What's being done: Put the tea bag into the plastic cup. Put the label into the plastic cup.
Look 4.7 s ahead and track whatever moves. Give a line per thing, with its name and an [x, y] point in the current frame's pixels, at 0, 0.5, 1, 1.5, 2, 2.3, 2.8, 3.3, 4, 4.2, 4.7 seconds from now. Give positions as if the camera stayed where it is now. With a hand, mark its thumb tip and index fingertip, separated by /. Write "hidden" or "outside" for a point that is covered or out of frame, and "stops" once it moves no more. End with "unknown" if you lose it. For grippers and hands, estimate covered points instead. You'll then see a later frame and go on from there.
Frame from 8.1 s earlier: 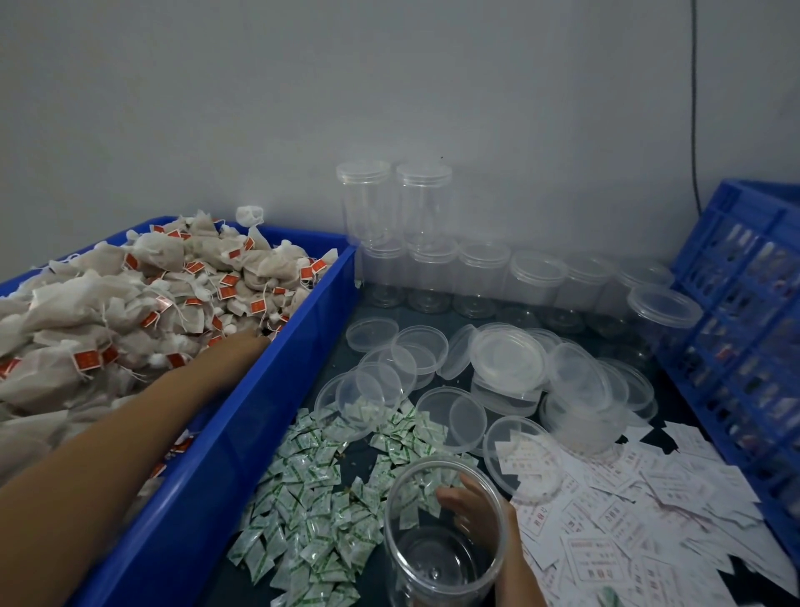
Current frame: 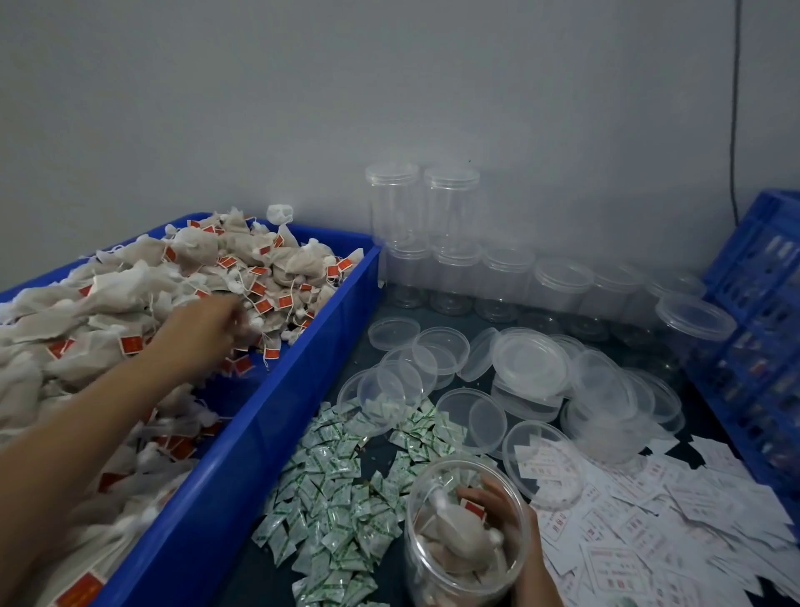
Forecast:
clear plastic cup: hidden hidden hidden [464, 544] [464, 550] [473, 553] [473, 561] [467, 548] [462, 541] [462, 540] [547, 514]
small green sachet: hidden hidden hidden [394, 483] [490, 516] [494, 523] hidden hidden hidden hidden hidden
white paper label: hidden hidden hidden hidden hidden hidden hidden [548, 534] [462, 535] [462, 539] [552, 525]

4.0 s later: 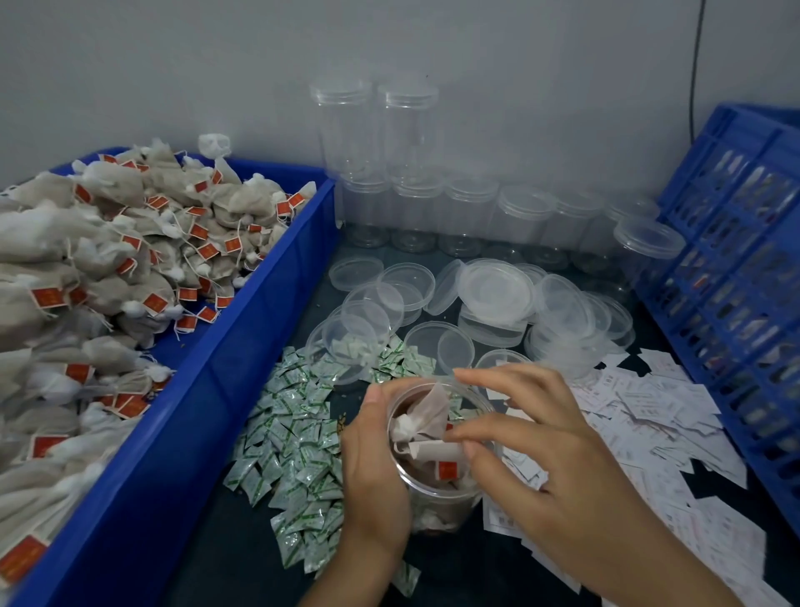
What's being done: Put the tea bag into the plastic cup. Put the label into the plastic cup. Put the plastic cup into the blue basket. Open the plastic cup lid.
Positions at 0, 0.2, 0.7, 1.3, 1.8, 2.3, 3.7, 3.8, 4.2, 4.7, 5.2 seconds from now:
clear plastic cup: [436, 458] [437, 457] [521, 418] outside outside outside hidden hidden hidden hidden hidden
clear plastic cup: [635, 269] [635, 269] [635, 269] [635, 269] [635, 269] [635, 269] [632, 265] [635, 241] [549, 272] [471, 435] [486, 437]
clear plastic lid: [649, 238] [649, 238] [649, 238] [649, 238] [649, 238] [649, 238] [646, 229] [646, 199] [587, 231] [506, 412] [516, 410]
white paper label: [436, 452] [437, 455] [528, 425] hidden hidden hidden hidden hidden hidden hidden hidden
left hand: [379, 386]/[437, 387] [377, 384]/[433, 385] [463, 337]/[535, 351] outside outside outside [556, 261]/[582, 258] [569, 262]/[581, 247] [605, 329]/[506, 208] [507, 498]/[478, 377] [517, 508]/[481, 391]
right hand: [467, 443]/[437, 444] [468, 442]/[440, 461] [523, 531]/[511, 325] unknown

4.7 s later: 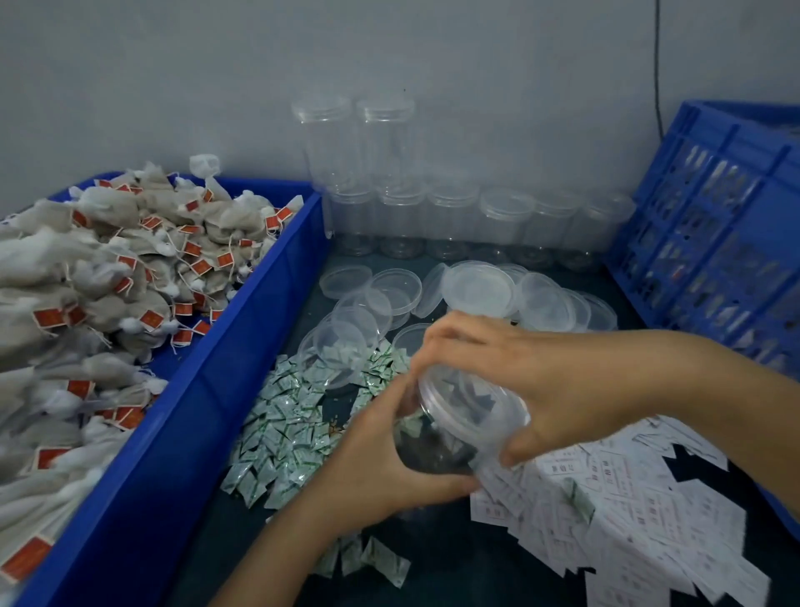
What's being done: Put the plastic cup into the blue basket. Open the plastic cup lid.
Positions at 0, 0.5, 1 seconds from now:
clear plastic cup: [450, 428] [464, 430] [480, 440]
clear plastic lid: [475, 403] [485, 401] [502, 411]
left hand: [484, 486]/[455, 373] [495, 495]/[459, 387] [509, 508]/[467, 377]
right hand: [486, 494]/[408, 377] [445, 435]/[433, 345] [515, 478]/[434, 395]

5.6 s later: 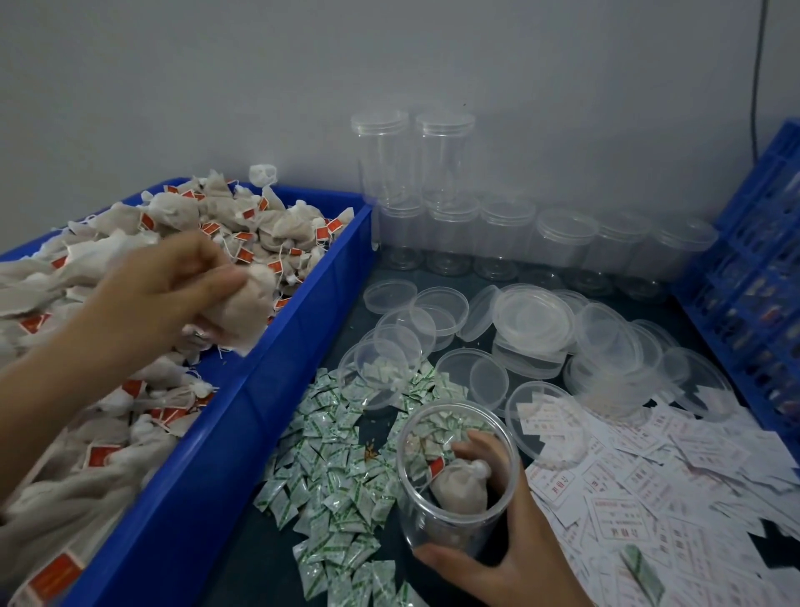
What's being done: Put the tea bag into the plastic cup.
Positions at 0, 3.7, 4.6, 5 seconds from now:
tea bag with red tag: hidden hidden [259, 339] [451, 445]
right hand: [410, 565]/[457, 432] [414, 558]/[457, 432] [414, 552]/[448, 437] [415, 545]/[458, 427]

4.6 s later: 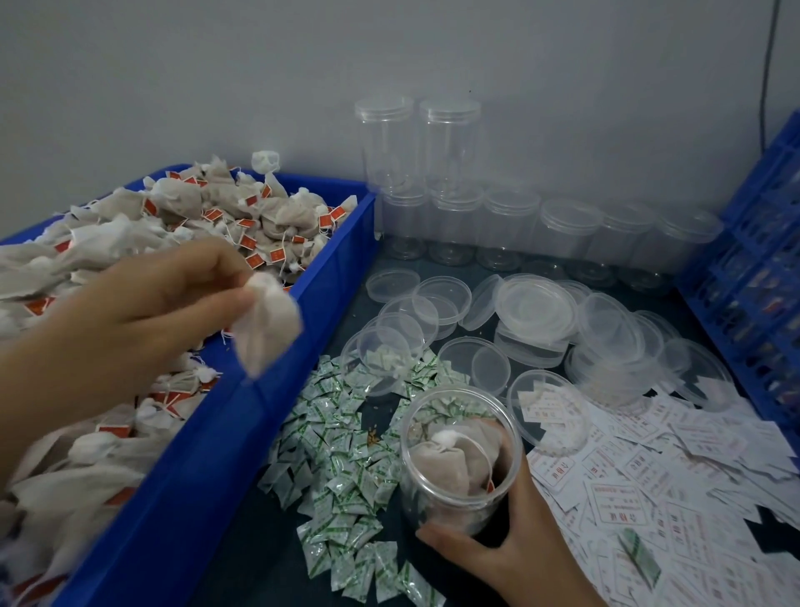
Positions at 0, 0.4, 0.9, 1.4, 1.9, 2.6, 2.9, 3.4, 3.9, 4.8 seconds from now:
tea bag with red tag: [264, 323] [458, 431] [464, 436] stops
small green sachet: hidden hidden hidden hidden [351, 412] [470, 444] [461, 454] [461, 454] [461, 454] hidden
white paper label: hidden hidden hidden hidden hidden hidden hidden [533, 506] [552, 481] [463, 467]
left hand: [273, 280]/[278, 282] [467, 387]/[470, 395] [369, 423]/[366, 407] [376, 431]/[373, 420] [352, 430]/[363, 403] [472, 453]/[498, 435] [458, 446]/[464, 372] [431, 413]/[468, 389] [430, 412]/[466, 390] [403, 404]/[453, 386]
right hand: [416, 533]/[451, 423] [418, 527]/[460, 413] [414, 537]/[469, 408] [414, 537]/[464, 410] [414, 536]/[464, 409] [414, 551]/[483, 405] [532, 487]/[538, 455] [536, 522]/[539, 510] [554, 487]/[555, 487] [461, 488]/[454, 434]

